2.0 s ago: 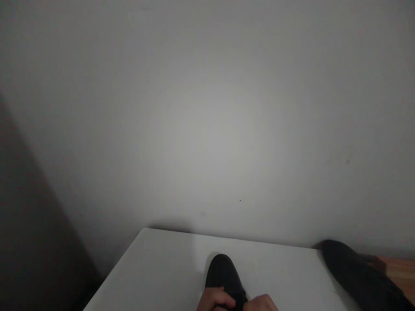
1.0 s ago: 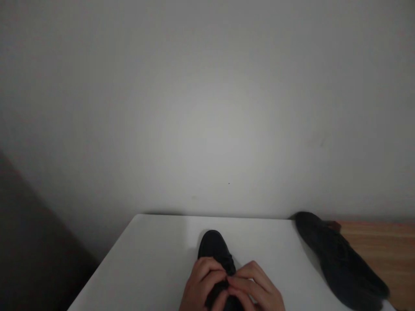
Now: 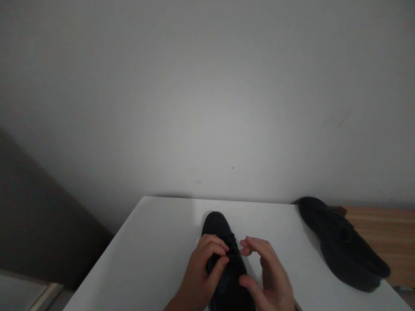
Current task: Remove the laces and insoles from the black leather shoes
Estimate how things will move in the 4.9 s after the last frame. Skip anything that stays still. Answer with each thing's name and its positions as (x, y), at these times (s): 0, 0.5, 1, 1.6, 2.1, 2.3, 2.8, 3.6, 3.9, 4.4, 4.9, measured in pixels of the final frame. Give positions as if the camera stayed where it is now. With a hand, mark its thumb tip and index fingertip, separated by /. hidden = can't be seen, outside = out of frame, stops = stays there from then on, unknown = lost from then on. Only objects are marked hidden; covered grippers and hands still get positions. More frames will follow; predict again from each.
black shoelace: (230, 251) (225, 253) (225, 258) (225, 254) (225, 257) (226, 256) stops
left hand: (225, 256)/(227, 263) (223, 262)/(219, 274) (197, 242)/(195, 278) (218, 251)/(214, 259) (217, 264)/(219, 268) (213, 261)/(215, 268) (215, 258)/(210, 260) (216, 259)/(210, 264) (210, 245)/(211, 251) stops
right hand: (245, 272)/(246, 242) (232, 264)/(231, 266) (243, 259)/(242, 265) (235, 256)/(239, 267) (238, 259)/(240, 267) (238, 257)/(241, 266) (236, 256)/(237, 259) (245, 253)/(241, 264) (241, 259)/(240, 262) (239, 253)/(240, 259) (243, 269)/(235, 268)

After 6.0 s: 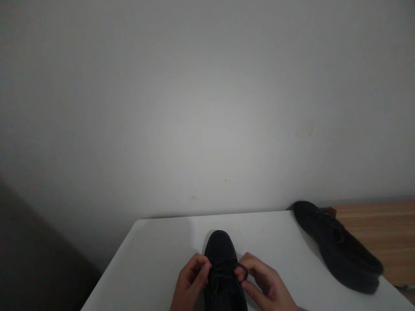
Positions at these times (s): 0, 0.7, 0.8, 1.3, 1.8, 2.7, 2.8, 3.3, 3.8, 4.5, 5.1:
left hand: (210, 263)/(210, 274) (210, 263)/(209, 277) (210, 265)/(209, 277) (209, 265)/(208, 277) (214, 286)/(206, 288) (214, 281)/(207, 285) (212, 278)/(206, 283) (212, 279)/(207, 283) (209, 274)/(203, 281) (209, 277)/(204, 283) (214, 281)/(209, 286)
right hand: (241, 280)/(238, 281) (252, 263)/(246, 265) (252, 263)/(245, 266) (266, 269)/(246, 285) (247, 259)/(243, 276) (246, 259)/(243, 278) (246, 257)/(243, 276) (247, 251)/(245, 268) stops

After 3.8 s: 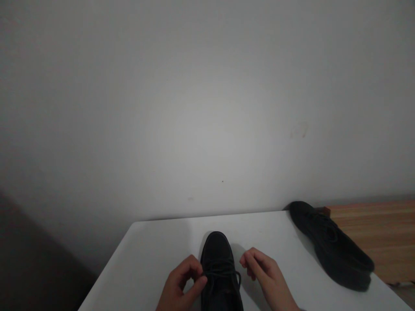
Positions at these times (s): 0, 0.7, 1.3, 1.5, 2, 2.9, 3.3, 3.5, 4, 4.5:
left hand: (205, 276)/(199, 283) (205, 279)/(200, 285) (210, 282)/(205, 288) (208, 282)/(203, 288) (197, 265)/(193, 276) (181, 270)/(190, 303) (198, 261)/(199, 274) (205, 269)/(202, 283) (206, 277)/(206, 278) (207, 275)/(205, 280)
right hand: (244, 251)/(242, 268) (243, 251)/(241, 268) (243, 251)/(241, 268) (243, 252)/(241, 269) (243, 251)/(241, 268) (242, 253)/(240, 270) (240, 255)/(238, 273) (236, 258)/(239, 278) (234, 266)/(237, 277) (233, 269)/(237, 277)

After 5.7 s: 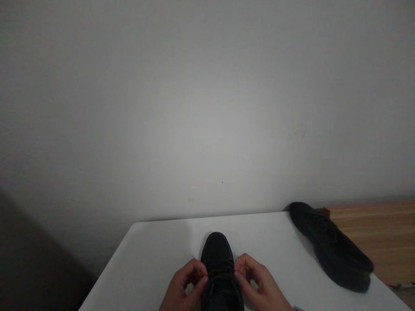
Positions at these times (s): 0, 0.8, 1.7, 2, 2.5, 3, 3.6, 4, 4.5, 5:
black shoelace: (220, 274) (220, 273) (222, 272) (223, 271) (223, 270) (223, 271) (225, 271) (226, 269) (227, 267) (228, 264)
left hand: (207, 276)/(205, 282) (208, 276)/(205, 283) (209, 276)/(206, 282) (209, 276)/(206, 282) (206, 265)/(202, 282) stops
right hand: (232, 269)/(236, 278) (234, 269)/(237, 279) (234, 267)/(240, 278) (235, 263)/(238, 272) (235, 261)/(241, 270) (232, 268)/(238, 277) (233, 265)/(239, 275) (236, 260)/(244, 275) (233, 265)/(237, 279) (240, 255)/(247, 272)

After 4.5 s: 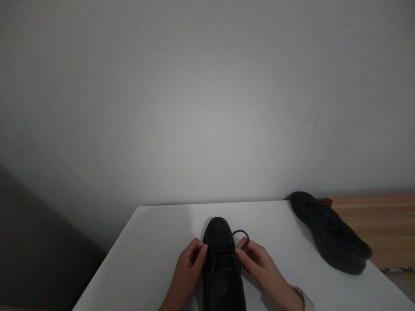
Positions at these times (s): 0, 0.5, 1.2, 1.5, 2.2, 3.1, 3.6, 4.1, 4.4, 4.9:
left hand: (209, 245)/(205, 259) (209, 244)/(205, 259) (211, 251)/(205, 260) (210, 255)/(206, 260) (210, 256)/(207, 260) (208, 251)/(204, 260) (207, 252)/(204, 259) (210, 252)/(204, 263) (204, 245)/(201, 255) (204, 244)/(199, 255)
right hand: (235, 246)/(238, 258) (242, 237)/(248, 252) (245, 234)/(247, 247) (246, 233)/(246, 239) (248, 235)/(247, 232) (247, 237)/(246, 234) (248, 237)/(245, 235) (248, 236)/(246, 235) stops

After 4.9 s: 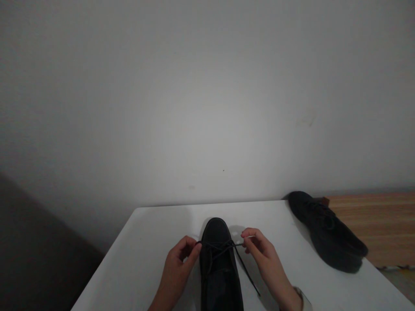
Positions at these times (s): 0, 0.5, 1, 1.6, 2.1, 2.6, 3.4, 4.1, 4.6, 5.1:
black shoelace: (220, 248) (218, 246) (216, 245) (223, 245) (224, 246) (225, 246) (225, 246) (226, 245) stops
left hand: (202, 244)/(197, 255) (204, 246)/(197, 260) (208, 249)/(203, 262) (181, 233)/(181, 255) (182, 233)/(180, 255) (184, 234)/(183, 257) (188, 234)/(186, 256) stops
right hand: (245, 236)/(242, 238) (242, 237)/(240, 240) (237, 241)/(234, 246) (233, 247)/(236, 251) (233, 247)/(234, 252) (234, 245)/(237, 253) (232, 245)/(235, 252) (233, 243)/(237, 252) stops

